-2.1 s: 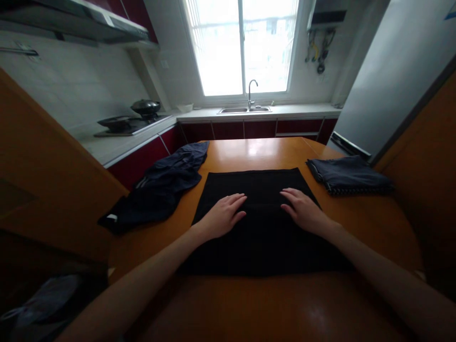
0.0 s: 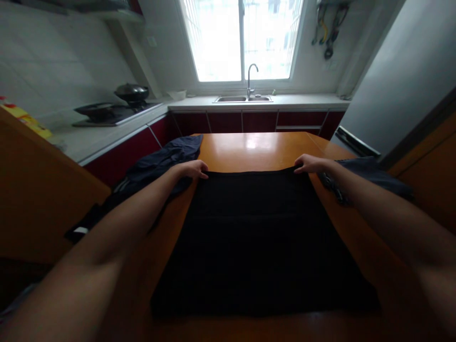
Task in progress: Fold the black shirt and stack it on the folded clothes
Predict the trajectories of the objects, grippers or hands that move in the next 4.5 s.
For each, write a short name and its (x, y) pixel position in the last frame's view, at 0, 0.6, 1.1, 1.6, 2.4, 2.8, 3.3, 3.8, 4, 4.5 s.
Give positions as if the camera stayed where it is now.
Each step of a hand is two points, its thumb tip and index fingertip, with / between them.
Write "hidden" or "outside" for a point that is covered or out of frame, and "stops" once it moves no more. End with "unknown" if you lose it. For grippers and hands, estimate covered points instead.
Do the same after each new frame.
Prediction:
black shirt: (258, 237) (268, 279) (267, 293) stops
left hand: (208, 180)/(202, 176) (162, 223)/(173, 218) (145, 303)/(164, 291) (163, 307)/(183, 282) (221, 234)/(217, 212) (228, 239)/(223, 214) (261, 260)/(259, 231) (196, 213)/(194, 211) (194, 218)/(191, 216) (213, 220)/(212, 208)
right hand: (295, 172)/(296, 171) (364, 219)/(343, 214) (379, 287)/(353, 277) (369, 294)/(340, 274) (293, 237)/(295, 214) (280, 242)/(284, 216) (265, 255)/(260, 228) stops

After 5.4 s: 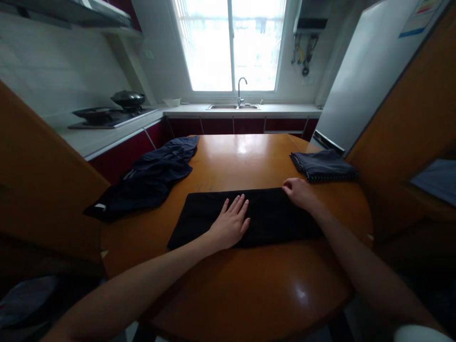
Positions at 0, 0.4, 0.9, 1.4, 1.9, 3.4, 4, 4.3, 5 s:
black shirt: (247, 217) (249, 216) (249, 216) (244, 214) (244, 214) (249, 218) (249, 217) (249, 216) (229, 220)
left hand: (249, 219)/(249, 202) (248, 219)/(249, 202) (249, 219)/(249, 202) (263, 254)/(277, 235) (263, 257)/(279, 236) (253, 218)/(249, 199) (252, 218)/(249, 199) (252, 217)/(248, 199) (221, 180)/(234, 179)
right hand: (283, 189)/(281, 188) (298, 189)/(297, 190) (300, 186)/(300, 186) (273, 192)/(271, 182) (290, 198)/(294, 188) (295, 188)/(295, 189) (296, 193)/(295, 191) unknown

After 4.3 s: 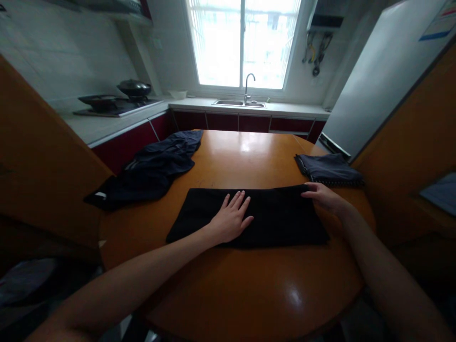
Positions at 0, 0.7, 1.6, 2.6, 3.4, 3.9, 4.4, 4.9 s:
black shirt: (249, 217) (230, 219) (211, 217) (215, 221) stops
left hand: (253, 218)/(250, 199) (224, 178)/(237, 178) (195, 196)/(187, 176) (189, 213)/(193, 192) (192, 188)/(193, 190) (225, 215)/(227, 194) (202, 216)/(206, 202) (178, 241)/(193, 234)

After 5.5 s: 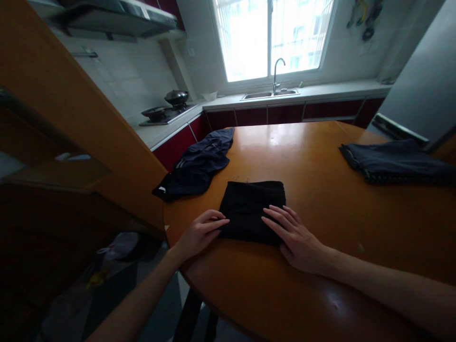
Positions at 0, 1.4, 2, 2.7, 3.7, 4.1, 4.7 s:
black shirt: (252, 211) (259, 205) (257, 202) (252, 209) (254, 211) (256, 211) (256, 207)
left hand: (218, 228)/(230, 223) (285, 177)/(276, 182) (250, 181)/(254, 176) (234, 182)/(233, 184) (241, 186)/(244, 179) (253, 203)/(246, 186) (242, 198)/(238, 185)
right hand: (287, 242)/(262, 219) (276, 242)/(260, 226) (286, 240)/(261, 224) (264, 180)/(265, 185) (264, 180)/(264, 184) (264, 179)/(265, 183) (255, 189)/(255, 181)

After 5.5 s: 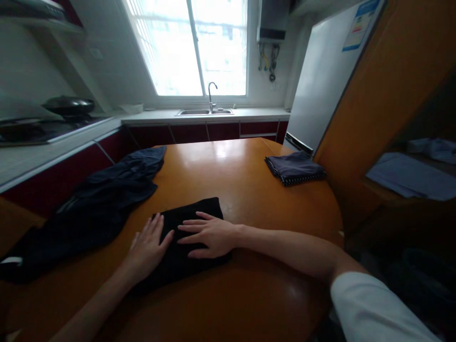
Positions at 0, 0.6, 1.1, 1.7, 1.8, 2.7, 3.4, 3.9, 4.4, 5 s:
black shirt: (184, 242) (184, 242) (184, 242) (183, 246) (184, 247) (224, 216) (299, 156) (298, 161) (298, 161) (294, 166)
left hand: (169, 232)/(162, 217) (190, 265)/(201, 236) (166, 266)/(179, 242) (150, 237)/(148, 226) (155, 237)/(151, 225) (200, 221)/(195, 200) (281, 161)/(273, 148) (283, 162)/(274, 155) (285, 170)/(282, 163) (298, 162)/(288, 155)
right hand: (189, 260)/(178, 247) (198, 216)/(193, 206) (224, 187)/(219, 186) (217, 214)/(221, 209) (214, 215)/(220, 214) (241, 194)/(243, 195) (306, 146)/(306, 147) (302, 152)/(304, 153) (303, 152)/(304, 154) (293, 151)/(291, 150)

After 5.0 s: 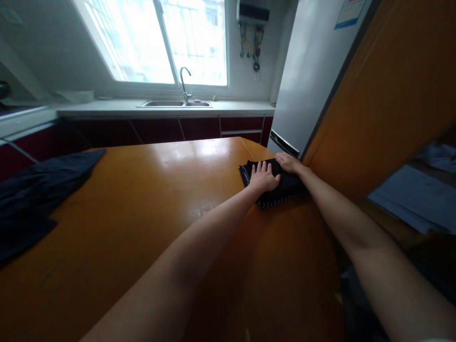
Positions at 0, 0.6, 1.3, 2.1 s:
left hand: (281, 176)/(270, 165) (267, 174)/(251, 166) (271, 224)/(270, 199) (150, 254)/(160, 229)
right hand: (276, 158)/(274, 157) (279, 156)/(280, 157) (297, 177)/(299, 170) (149, 256)/(154, 230)

